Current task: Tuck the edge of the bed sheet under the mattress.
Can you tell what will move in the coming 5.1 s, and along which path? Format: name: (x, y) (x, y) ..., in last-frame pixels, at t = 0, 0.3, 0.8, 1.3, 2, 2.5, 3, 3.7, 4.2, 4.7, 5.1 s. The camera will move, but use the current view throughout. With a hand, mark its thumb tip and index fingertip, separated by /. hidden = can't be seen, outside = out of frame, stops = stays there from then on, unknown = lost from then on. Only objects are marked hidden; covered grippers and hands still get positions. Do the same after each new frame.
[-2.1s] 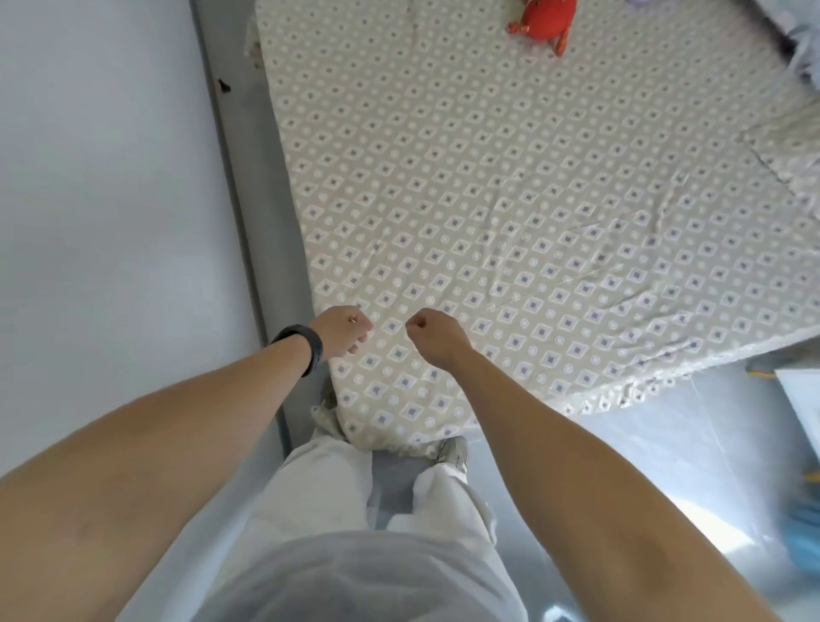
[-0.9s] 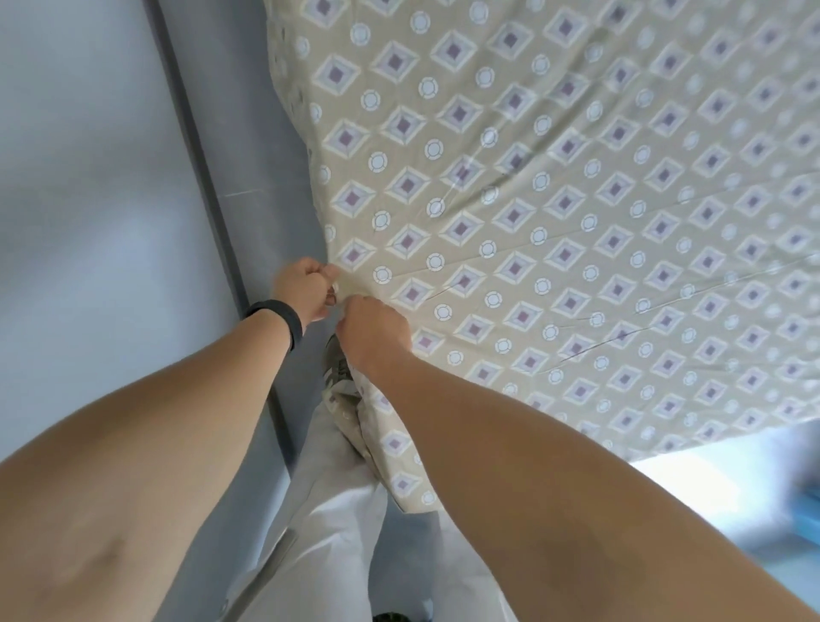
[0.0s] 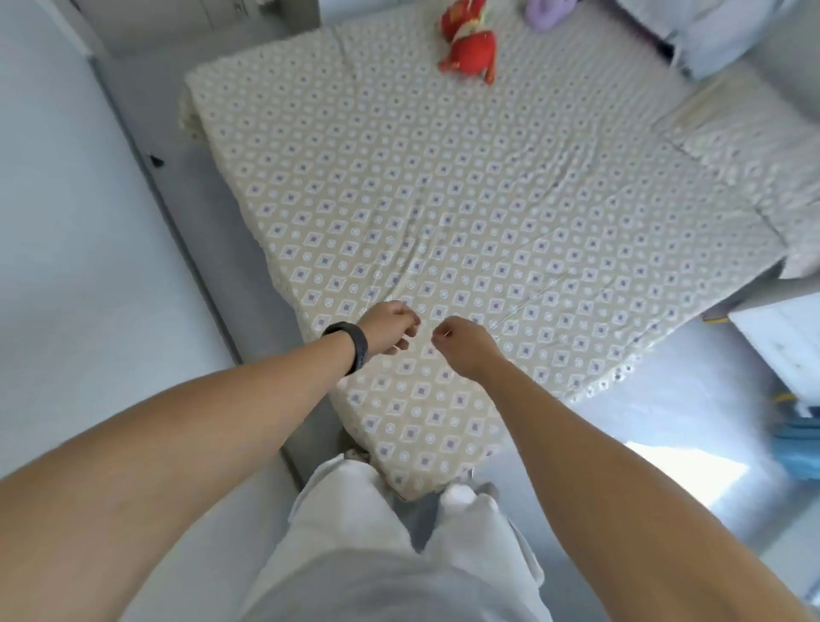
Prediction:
left hand: (411, 319)/(419, 326) (427, 332)/(435, 341) (523, 296)/(532, 311) (424, 220)/(430, 233) (369, 181)/(375, 194) (301, 89)/(301, 100) (265, 57)/(268, 67) outside outside outside outside
right hand: (438, 334)/(435, 339) (533, 331)/(520, 330) (589, 327)/(576, 328) (479, 220)/(469, 224) (402, 167)/(398, 174) (321, 82)/(320, 92) (296, 20)/(296, 33) outside outside outside outside

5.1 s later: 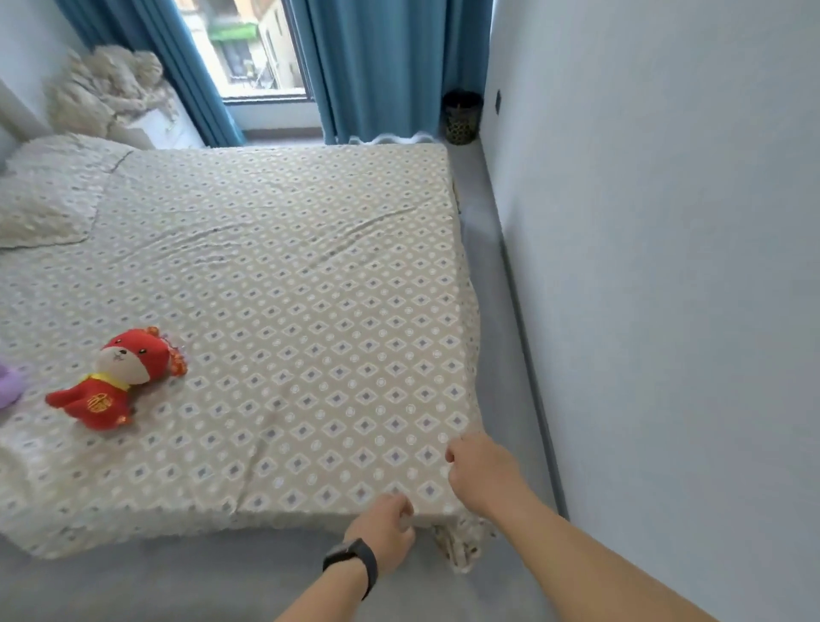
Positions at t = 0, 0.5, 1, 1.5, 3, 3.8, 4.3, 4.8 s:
beige patterned bed sheet: (256, 308) (317, 388) (340, 398) (315, 414) (327, 496) (332, 503) (333, 499) (313, 501)
left hand: (414, 524)/(416, 514) (415, 447)/(419, 420) (419, 434)/(421, 411) (416, 449)/(417, 424) (408, 520)/(408, 509) (417, 517)/(418, 521) (381, 523)/(380, 514) (350, 517)/(349, 522)
right hand: (459, 458)/(449, 453) (426, 453)/(424, 428) (422, 459)/(422, 429) (421, 463)/(422, 434) (433, 527)/(439, 500) (467, 523)/(461, 524) (456, 526)/(466, 516) (421, 518)/(423, 520)

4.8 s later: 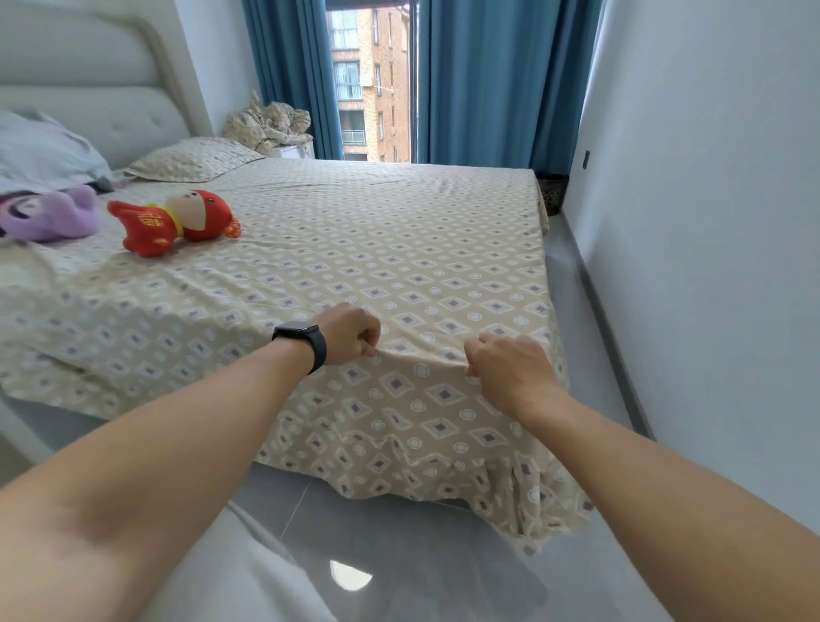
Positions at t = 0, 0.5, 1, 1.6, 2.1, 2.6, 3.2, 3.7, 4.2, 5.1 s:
beige patterned bed sheet: (333, 269) (342, 263) (348, 264) (344, 263) (335, 272) (332, 273) (334, 268) (340, 264) (345, 268) (362, 268)
left hand: (368, 353)/(366, 350) (381, 361)/(379, 357) (435, 372)/(430, 356) (447, 361)/(438, 363) (358, 343)/(345, 348) (263, 335)/(276, 344) (251, 349)/(259, 349) (315, 356)/(317, 369) (349, 353)/(348, 363) (467, 377)/(460, 366)
right hand: (472, 358)/(474, 362) (486, 370)/(492, 374) (540, 349)/(545, 369) (565, 369)/(568, 386) (430, 330)/(438, 330) (388, 358)/(379, 354) (383, 367)/(380, 370) (397, 359)/(391, 344) (426, 353)/(410, 348) (552, 353)/(551, 371)

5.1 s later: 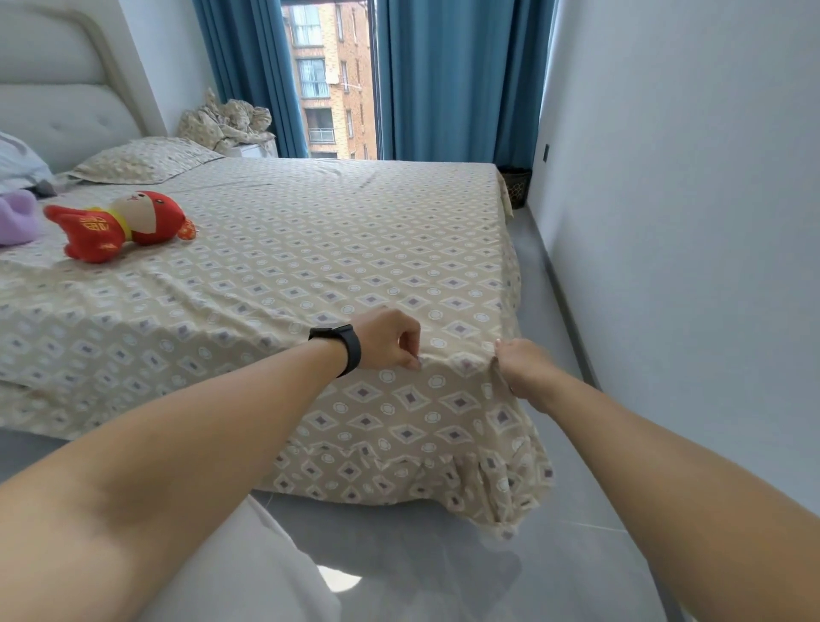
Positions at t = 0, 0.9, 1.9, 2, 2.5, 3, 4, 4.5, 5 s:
beige patterned bed sheet: (307, 263) (309, 263) (291, 247) (291, 247) (291, 247) (291, 247) (282, 291) (250, 247) (171, 162)
left hand: (418, 366)/(410, 356) (406, 366)/(407, 368) (282, 96)/(270, 108) (226, 10)/(223, 29) outside outside (76, 319)/(81, 331) (78, 304)/(74, 311) (25, 238)/(34, 244)
right hand: (501, 338)/(503, 357) (478, 341)/(490, 362) (339, 20)/(354, 28) outside outside (97, 52)/(106, 59) (166, 309)/(160, 318) (138, 294)/(155, 312) (65, 203)/(79, 219)

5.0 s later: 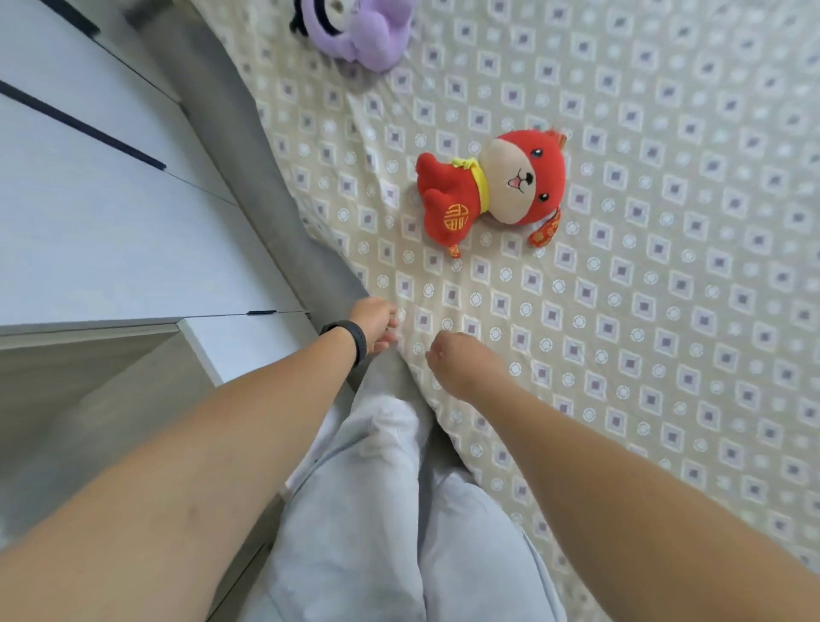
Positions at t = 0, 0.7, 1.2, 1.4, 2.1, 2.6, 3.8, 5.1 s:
beige patterned bed sheet: (589, 269) (472, 158) (485, 174) (496, 167) (496, 167) (494, 191) (657, 7) (657, 7)
left hand: (393, 310)/(397, 312) (319, 194)/(318, 210) (309, 203)/(310, 217) (319, 219)/(323, 221) (234, 94)/(245, 98) (244, 71)/(233, 84) outside outside
right hand: (435, 346)/(439, 352) (362, 241)/(362, 245) (355, 254)/(352, 254) (350, 234)/(356, 239) (294, 124)/(301, 136) (281, 116)/(280, 120) outside outside

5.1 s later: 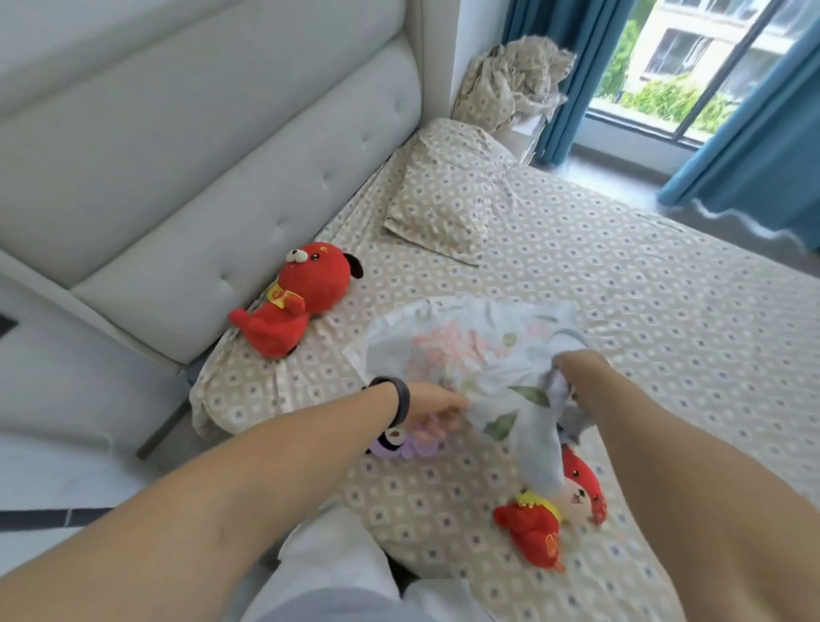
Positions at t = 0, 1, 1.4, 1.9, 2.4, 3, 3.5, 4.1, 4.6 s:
beige patterned bed sheet: (609, 301) (609, 301) (609, 301) (609, 301) (609, 301) (609, 301) (283, 325) (278, 367) (288, 365)
light blue floral pillow cover: (474, 365) (499, 389) (499, 389) (499, 389) (499, 389) (499, 389) (499, 389) (499, 389) hidden
large red plush dog with black ears and yellow banner: (297, 298) (279, 279) (294, 293) (305, 292) (426, 315) (365, 369) stops
left hand: (473, 403)/(466, 416) (259, 320)/(251, 328) (264, 319)/(250, 328) (304, 321)/(298, 325) (393, 361)/(391, 352) (217, 378)/(221, 379) (211, 375)/(205, 376) (177, 378)/(167, 381) (214, 370)/(206, 365)
right hand: (551, 364)/(553, 366) (287, 329)/(298, 328) (282, 343)/(287, 345) (332, 346)/(333, 352) (409, 336)/(408, 334) (242, 347)/(242, 350) (225, 361)/(224, 352) (228, 357)/(223, 343) (229, 330)/(237, 320)

